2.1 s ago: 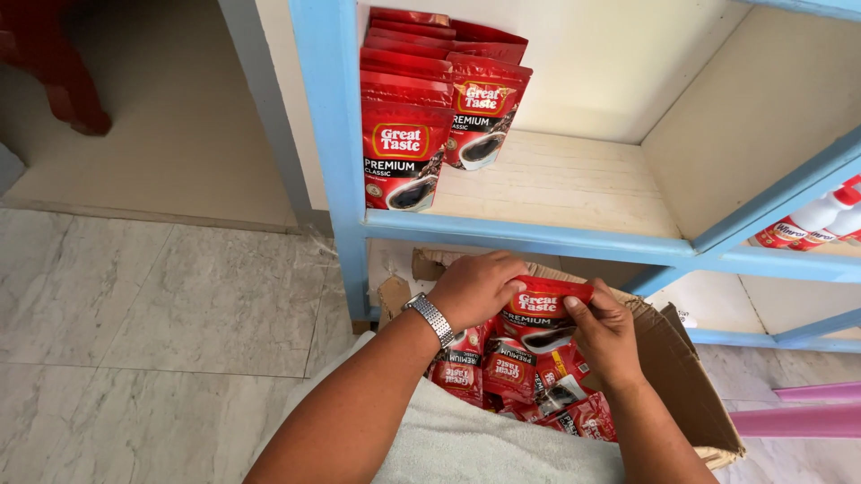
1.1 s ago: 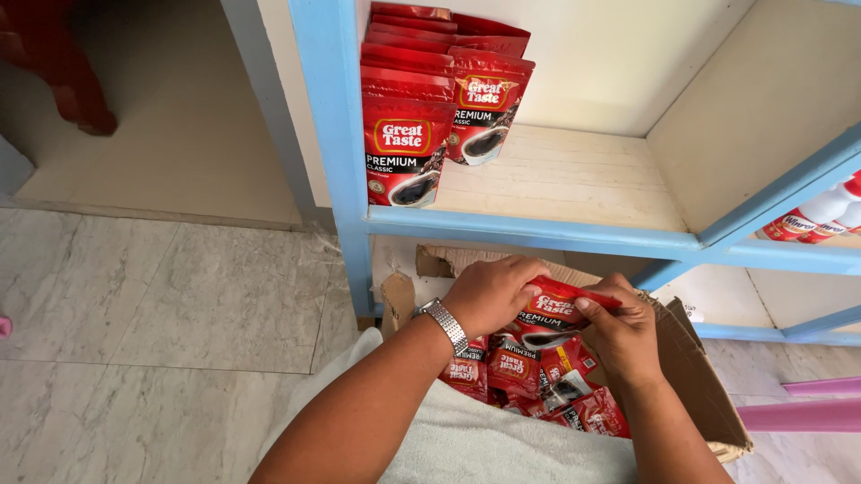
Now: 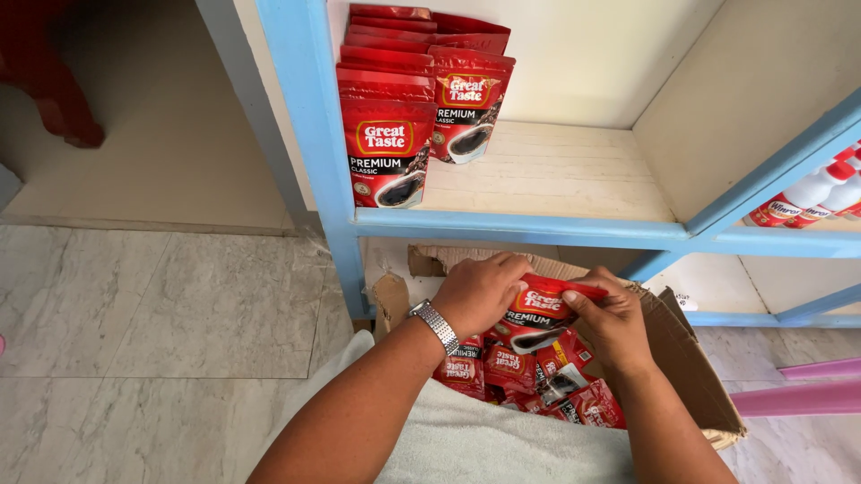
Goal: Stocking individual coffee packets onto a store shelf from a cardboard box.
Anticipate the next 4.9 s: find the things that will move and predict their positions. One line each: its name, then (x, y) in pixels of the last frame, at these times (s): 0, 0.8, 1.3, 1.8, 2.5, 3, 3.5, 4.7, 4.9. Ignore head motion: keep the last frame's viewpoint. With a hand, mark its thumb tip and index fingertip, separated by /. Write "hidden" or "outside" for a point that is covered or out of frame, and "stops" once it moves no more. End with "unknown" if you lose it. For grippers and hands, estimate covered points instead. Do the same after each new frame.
red Great Taste coffee pouch: (541, 313) (571, 256) (531, 212) (506, 149) (475, 140) (472, 134) (471, 116) stops
left hand: (525, 287)/(525, 271) (510, 264)/(507, 250) (479, 228)/(466, 224) (469, 215)/(466, 162) (482, 224)/(475, 191) (483, 227)/(470, 199) stops
right hand: (569, 296)/(569, 295) (569, 292)/(572, 291) (533, 257)/(529, 248) (515, 186)/(513, 172) (489, 174)/(498, 159) (470, 188)/(464, 178) (464, 184)/(458, 157) (456, 167)/(456, 165) (468, 197)/(471, 192)

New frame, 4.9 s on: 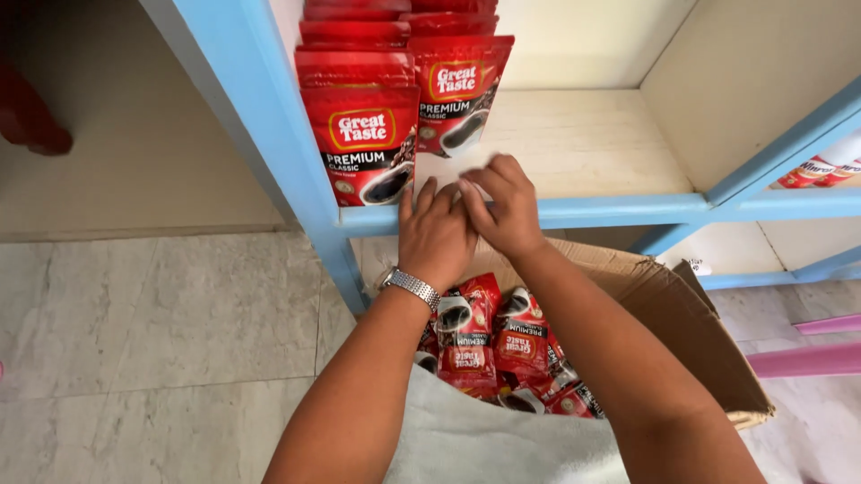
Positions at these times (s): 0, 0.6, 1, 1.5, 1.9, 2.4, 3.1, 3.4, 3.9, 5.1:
red Great Taste coffee pouch: hidden hidden (528, 302) (554, 297) (558, 285) (611, 245) (623, 247) (611, 262) (574, 311) (580, 327)
left hand: (476, 221)/(466, 192) (486, 224)/(487, 200) (511, 258)/(521, 234) (536, 312)/(552, 282) (526, 278)/(517, 276) (530, 275)/(532, 246) (568, 316)/(558, 318) (566, 324)/(552, 316) (549, 294)/(538, 292) (559, 306)/(549, 299)
right hand: (460, 185)/(463, 179) (541, 341)/(549, 340) (537, 301)/(527, 290) (589, 283)/(585, 277) (592, 300)/(604, 261) (615, 277)/(608, 264) (656, 262)/(628, 252) (661, 273)/(636, 263) (609, 293)/(596, 285) (604, 309)/(602, 310)

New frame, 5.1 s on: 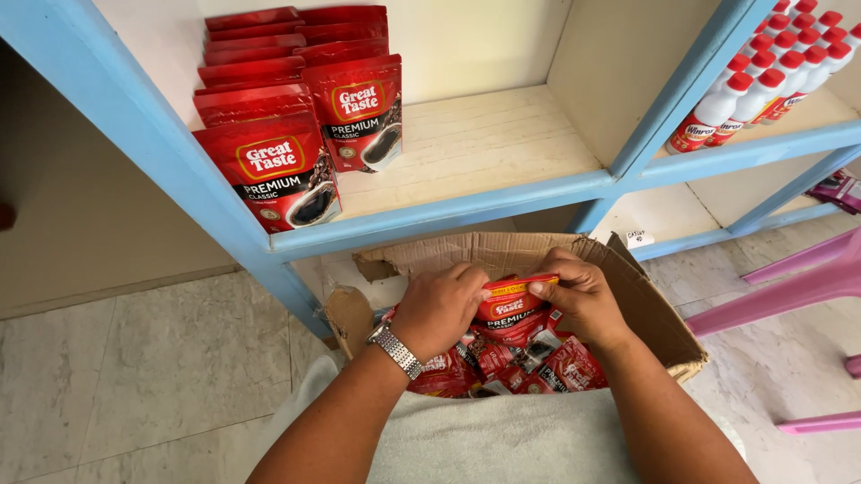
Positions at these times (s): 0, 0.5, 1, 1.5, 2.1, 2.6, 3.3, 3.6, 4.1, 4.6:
red Great Taste coffee pouch: (511, 309) (514, 302) (512, 302) (499, 255) (556, 236) (511, 257) (473, 206) (427, 160) (393, 144) (385, 127)
left hand: (487, 293)/(478, 288) (483, 296)/(480, 287) (480, 294)/(471, 293) (475, 270)/(468, 273) (476, 277)/(478, 260) (468, 273)/(453, 280) (427, 234)/(423, 229) (394, 217)/(368, 169) (400, 215)/(378, 164) (415, 220)/(394, 174)
right hand: (531, 289)/(530, 291) (535, 278)/(526, 276) (537, 275)/(529, 271) (474, 316)/(500, 266) (580, 249)/(576, 242) (538, 266)/(530, 251) (503, 224)/(506, 235) (458, 177)/(464, 185) (425, 160)/(431, 164) (398, 176)/(427, 123)

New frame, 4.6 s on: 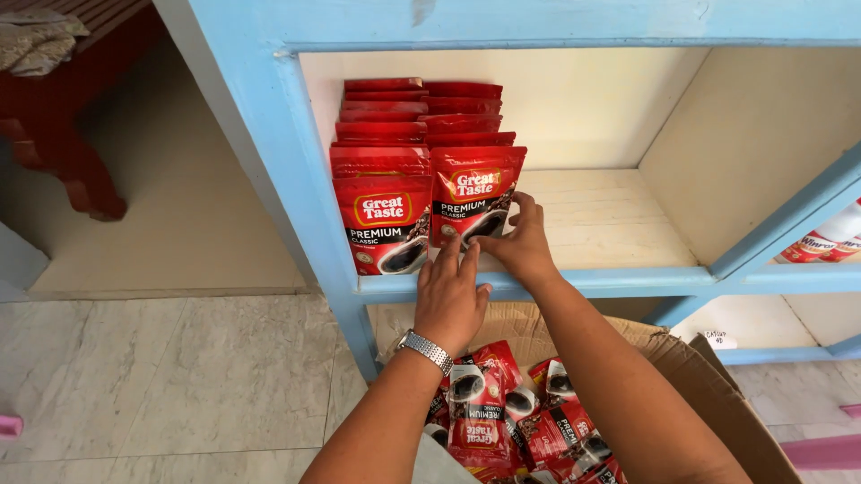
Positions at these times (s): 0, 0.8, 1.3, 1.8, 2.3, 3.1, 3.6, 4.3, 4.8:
red Great Taste coffee pouch: (474, 196) (475, 190) (494, 200) (498, 231) (495, 206) (480, 193) stops
red Great Taste coffee pouch: (478, 415) (478, 415) (478, 415) (478, 415) (478, 415) (478, 415) (478, 397) (546, 370) (579, 364)
left hand: (488, 289)/(474, 242) (488, 282)/(492, 255) (505, 283)/(511, 261) (524, 297)/(533, 281) (504, 299)/(518, 276) (480, 287)/(499, 259) (482, 286)/(500, 257) (510, 333)/(527, 301) (535, 354)/(527, 347)
right hand: (476, 242)/(511, 195) (476, 233)/(504, 203) (503, 231)/(518, 212) (522, 242)/(525, 235) (512, 228)/(528, 212) (518, 373)/(522, 357) (502, 414)/(500, 410) (570, 359)/(565, 354) (613, 353)/(614, 314)

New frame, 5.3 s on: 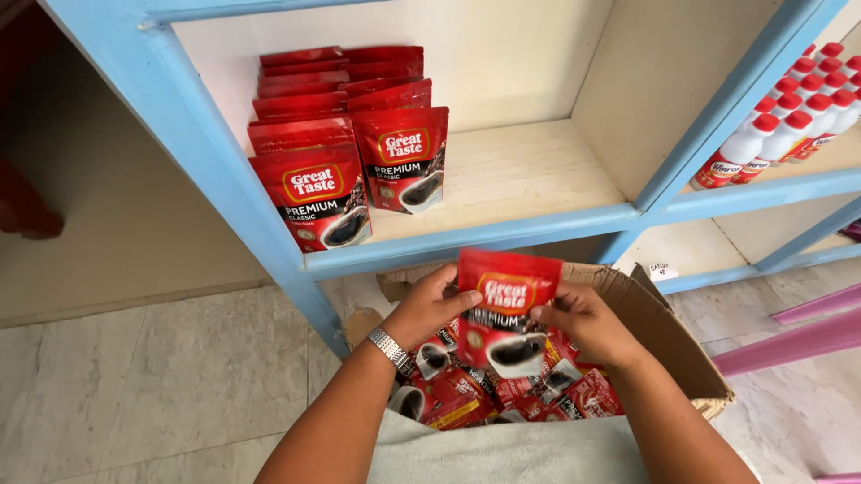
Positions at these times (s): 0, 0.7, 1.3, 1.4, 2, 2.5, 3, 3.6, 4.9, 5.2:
red Great Taste coffee pouch: (504, 313) (503, 309) (500, 322) (502, 323) (498, 329) (496, 332) (487, 301) (469, 217) (408, 169) (403, 167)
left hand: (479, 295)/(482, 282) (478, 289)/(483, 277) (476, 288)/(477, 283) (479, 289)/(477, 286) (487, 308)/(487, 298) (485, 305)/(480, 301) (457, 280)/(454, 269) (428, 255)/(418, 218) (419, 250)/(397, 199) (422, 257)/(399, 207)
right hand: (535, 309)/(520, 296) (534, 292)/(524, 284) (528, 300)/(521, 297) (528, 299)/(519, 298) (522, 307)/(520, 298) (519, 310)/(517, 298) (513, 310)/(516, 316) (498, 233)/(501, 243) (413, 216)/(444, 177) (409, 212)/(441, 179)

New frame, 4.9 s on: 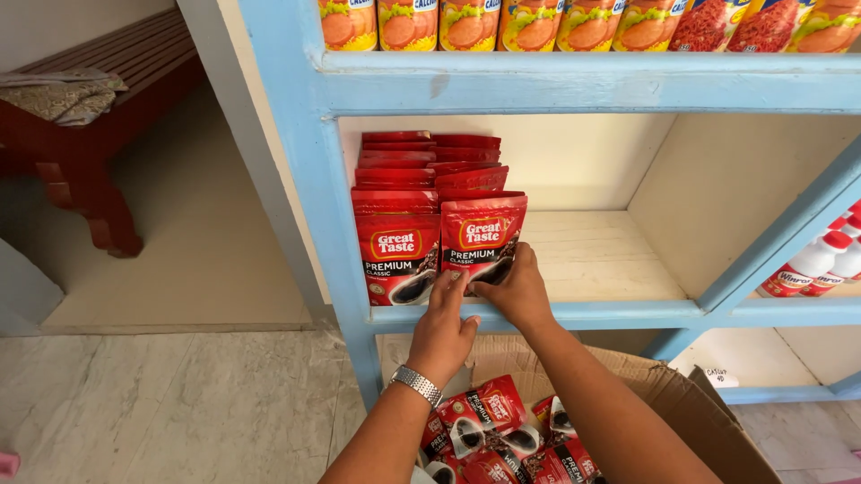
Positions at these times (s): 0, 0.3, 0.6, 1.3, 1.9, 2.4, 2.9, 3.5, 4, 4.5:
red Great Taste coffee pouch: hidden hidden hidden hidden (548, 459) (554, 473) (566, 391) (608, 352) (559, 375) (562, 391)
left hand: (476, 320)/(463, 269) (477, 327)/(462, 276) (479, 333)/(462, 277) (502, 353)/(506, 302) (532, 432)/(550, 421) (525, 435)/(541, 422) (508, 398)/(521, 379) (533, 369)/(530, 367) (531, 380)/(536, 372) (535, 380)/(539, 372)
right hand: (472, 286)/(506, 254) (468, 282)/(503, 255) (468, 279)/(503, 254) (497, 280)/(530, 243) (553, 449)/(546, 419) (553, 477)/(534, 439) (589, 387)/(586, 369) (649, 369)/(629, 335) (581, 390)/(585, 358) (574, 394)/(567, 389)

